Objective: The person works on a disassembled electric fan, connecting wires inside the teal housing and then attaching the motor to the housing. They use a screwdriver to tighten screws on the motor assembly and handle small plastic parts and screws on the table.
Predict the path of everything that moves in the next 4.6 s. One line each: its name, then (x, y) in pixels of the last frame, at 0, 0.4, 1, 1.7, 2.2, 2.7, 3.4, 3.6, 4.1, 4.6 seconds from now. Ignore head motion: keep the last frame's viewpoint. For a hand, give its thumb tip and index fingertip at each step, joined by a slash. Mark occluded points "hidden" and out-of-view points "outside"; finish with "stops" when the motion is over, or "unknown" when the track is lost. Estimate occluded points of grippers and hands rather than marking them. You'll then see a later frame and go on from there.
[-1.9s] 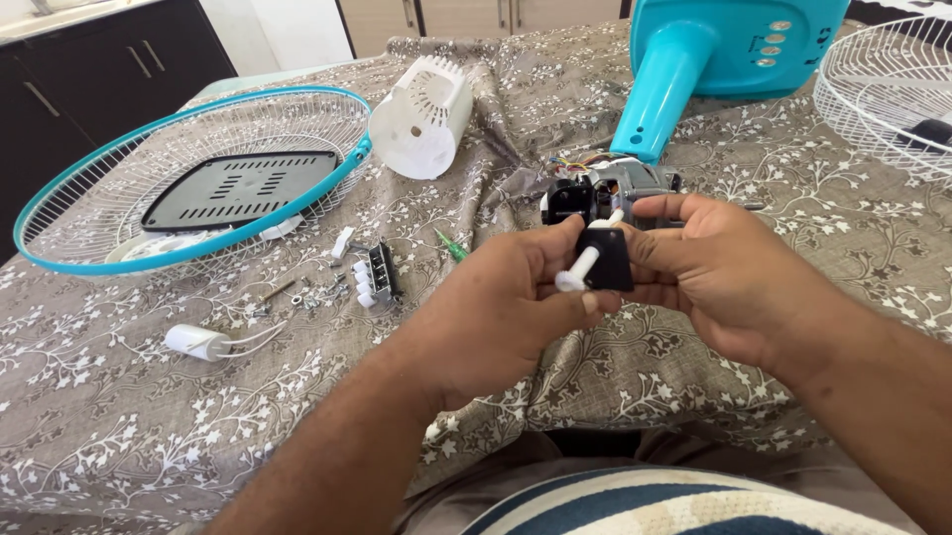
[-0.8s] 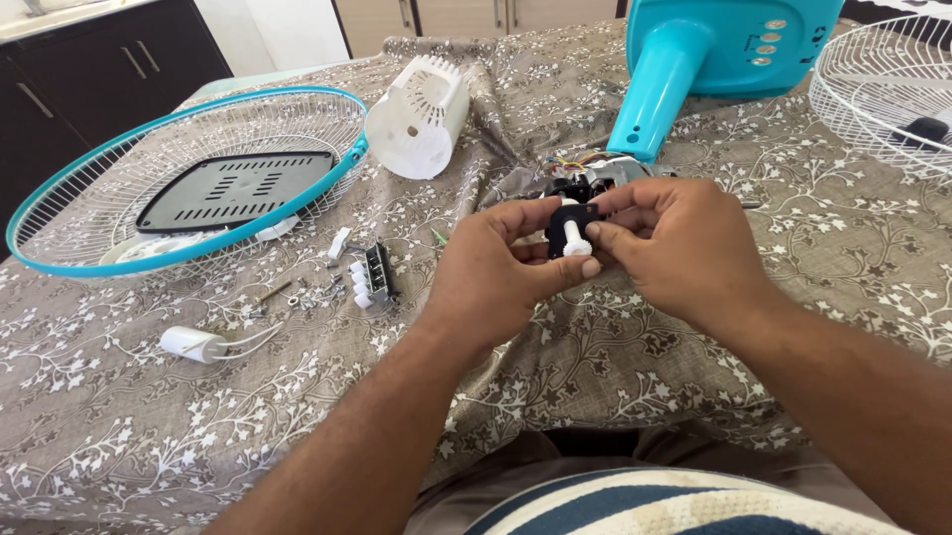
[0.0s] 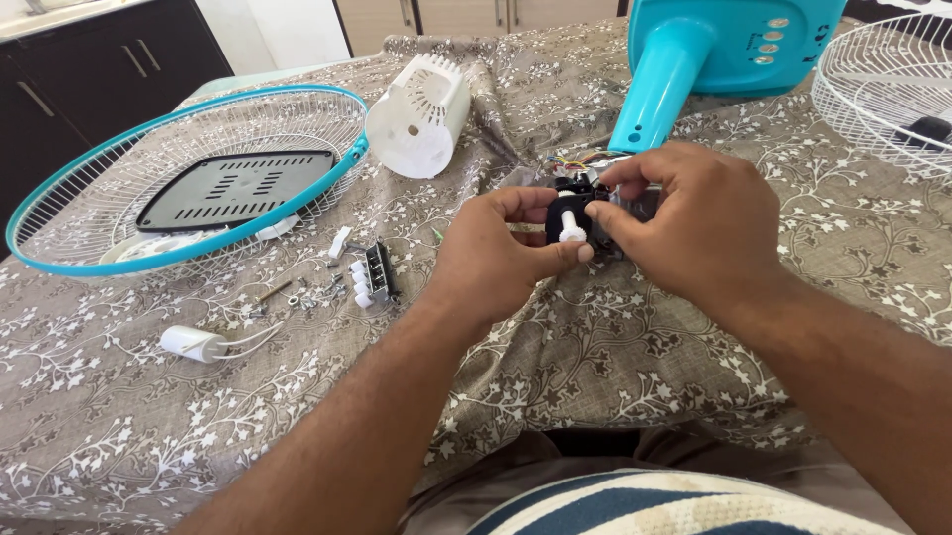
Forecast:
grey metal fan motor: (613, 190) (619, 202) (614, 205) (618, 204) (620, 202) (624, 200) (617, 200) (620, 200) (623, 200) (613, 213)
left hand: (584, 257)/(562, 209) (582, 254)/(551, 203) (545, 251)/(530, 173) (548, 205)/(550, 191) (552, 208)/(550, 192) (553, 222)/(551, 195) (551, 223)/(548, 201) (554, 223)/(552, 198) (558, 227)/(548, 196) (509, 214)/(495, 178)
right hand: (596, 217)/(610, 186) (592, 224)/(593, 158) (587, 206)/(591, 167) (584, 203)/(590, 169) (582, 201)/(596, 173) (587, 208)/(596, 170) (582, 204)/(594, 175) (589, 205)/(594, 174) (594, 197)/(597, 173) (604, 164)/(612, 143)

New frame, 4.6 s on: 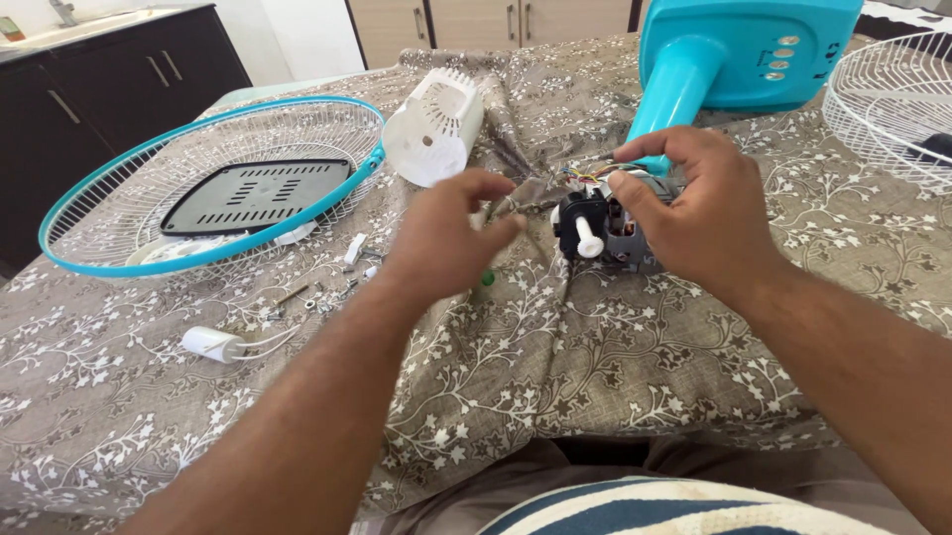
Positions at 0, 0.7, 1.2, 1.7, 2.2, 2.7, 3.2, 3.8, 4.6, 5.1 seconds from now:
grey metal fan motor: (628, 235) (628, 235) (628, 235) (628, 235) (628, 235) (628, 235) (628, 235) (628, 235) (635, 211) (633, 201)
small metal screw: hidden hidden hidden hidden (374, 261) (433, 191) (569, 121) (622, 160) (655, 154) (606, 204)
left hand: (523, 226)/(509, 190) (277, 293)/(271, 277) (307, 318)/(301, 303) (328, 314)/(324, 303) (372, 257)/(386, 267) (429, 187)/(443, 206) (516, 165)/(523, 153) (553, 246)/(564, 183) (568, 238)/(560, 190) (586, 246)/(556, 186)
right hand: (618, 178)/(626, 157) (465, 314)/(466, 298) (413, 335)/(414, 324) (372, 343)/(365, 327) (380, 275)/(372, 249) (434, 201)/(433, 185) (574, 131)/(578, 119) (635, 167)/(639, 159) (666, 145)/(674, 142) (610, 214)/(619, 202)

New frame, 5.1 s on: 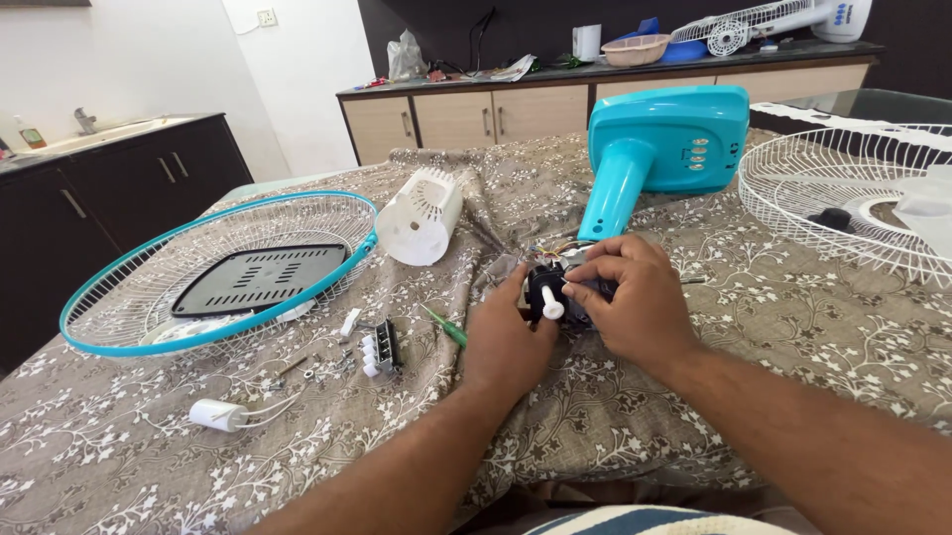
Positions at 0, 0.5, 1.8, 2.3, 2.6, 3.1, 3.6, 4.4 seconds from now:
green screwdriver: (448, 327) (448, 327) (448, 327) (460, 339) (468, 347) (546, 277) (630, 282) (634, 276)
left hand: (552, 318)/(524, 268) (562, 325)/(523, 264) (559, 311)/(522, 269) (513, 303)/(491, 282) (465, 364)/(475, 350) (540, 284)/(549, 264) (520, 270)/(506, 223) (551, 290)/(533, 271)
right hand: (569, 291)/(576, 281) (562, 291)/(574, 281) (558, 286)/(568, 270) (567, 292)/(567, 269) (574, 286)/(576, 269) (604, 224)/(581, 268) (629, 265)/(612, 275) (626, 263)/(612, 269)

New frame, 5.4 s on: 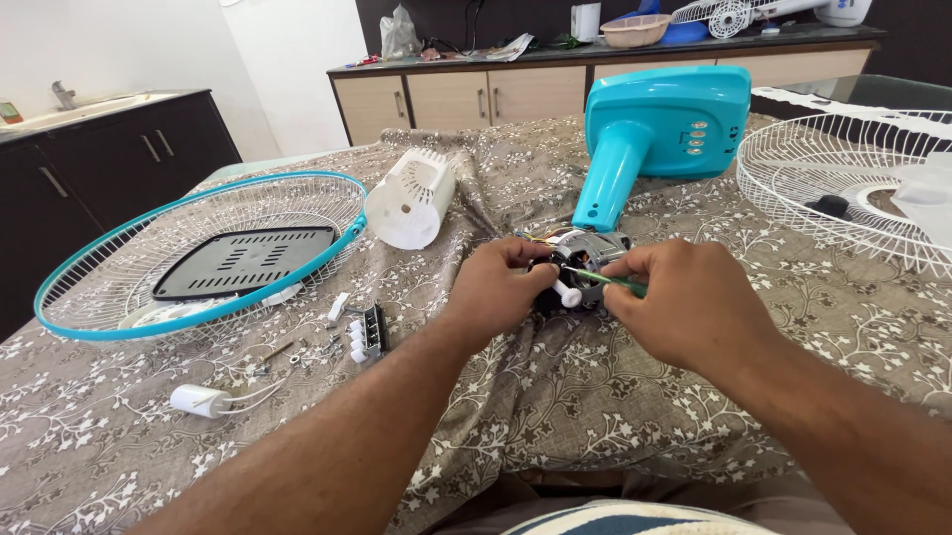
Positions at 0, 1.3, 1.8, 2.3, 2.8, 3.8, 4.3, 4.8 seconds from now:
black gearbox cover with white knob: (556, 287) (543, 281) (521, 257) (517, 252) (521, 254) stops
grey metal fan motor: (591, 260) (589, 270) (563, 249) (557, 252) (549, 241) stops
green screwdriver: (607, 281) (620, 239) (588, 214) (604, 198) (560, 257) (550, 247) stops
left hand: (553, 273)/(549, 259) (546, 312)/(532, 287) (528, 282)/(520, 260) (512, 271)/(498, 224) (507, 238)/(511, 234) (511, 244)/(511, 236) stops
right hand: (609, 294)/(612, 278) (590, 328)/(619, 254) (574, 294)/(598, 228) (574, 224)/(614, 215) (560, 267)/(567, 253) (559, 257)/(568, 251) stops

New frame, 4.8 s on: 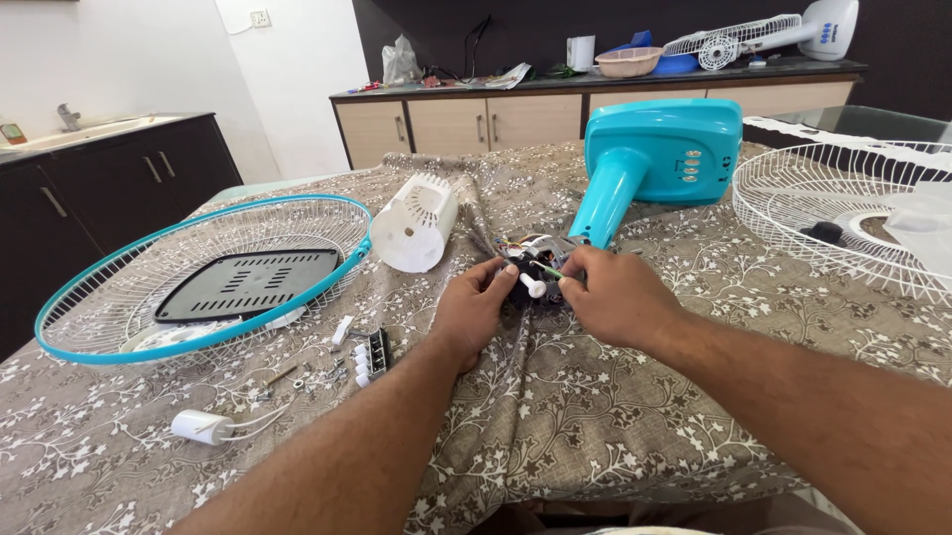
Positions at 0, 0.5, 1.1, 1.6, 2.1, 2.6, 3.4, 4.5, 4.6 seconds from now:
left hand: (514, 268)/(510, 261) (513, 270)/(511, 261) (513, 270)/(512, 263) (512, 270)/(513, 262) (511, 269)/(514, 261) (512, 273)/(511, 262) (520, 297)/(508, 264) (532, 299)/(500, 257) (550, 300)/(495, 254)
right hand: (564, 282)/(572, 278) (562, 284)/(571, 277) (559, 284)/(579, 270) (554, 285)/(571, 271) (558, 263)/(569, 274) stops

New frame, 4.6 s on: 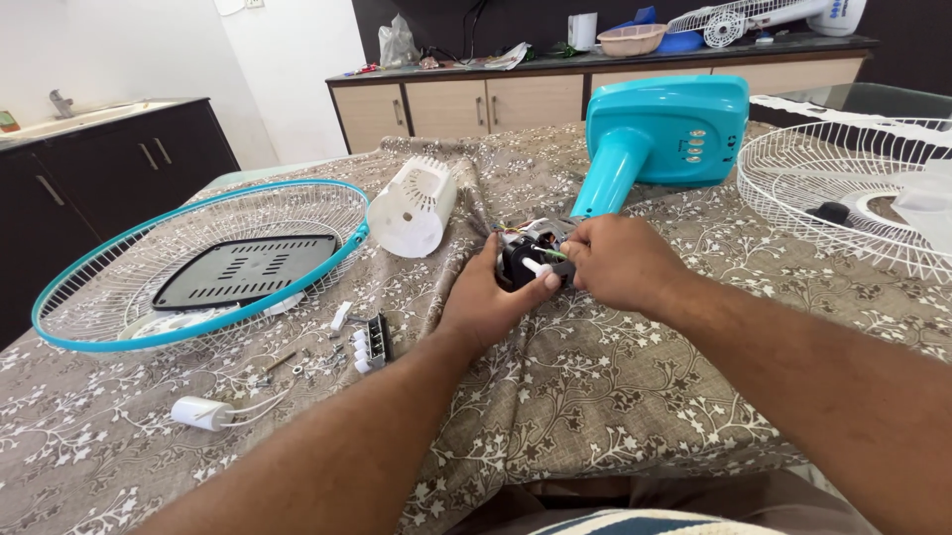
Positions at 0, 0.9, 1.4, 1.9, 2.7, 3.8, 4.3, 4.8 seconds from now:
green screwdriver: (555, 253) (552, 252) (549, 249) (555, 249) (555, 249) (560, 253) (569, 257) (601, 272)
right hand: (565, 248)/(572, 254) (567, 256)/(580, 257) (563, 250)/(578, 260) (566, 254)/(575, 243) (568, 246)/(578, 249) (574, 261)/(585, 252) (576, 240)/(585, 276) (585, 279)/(586, 302)

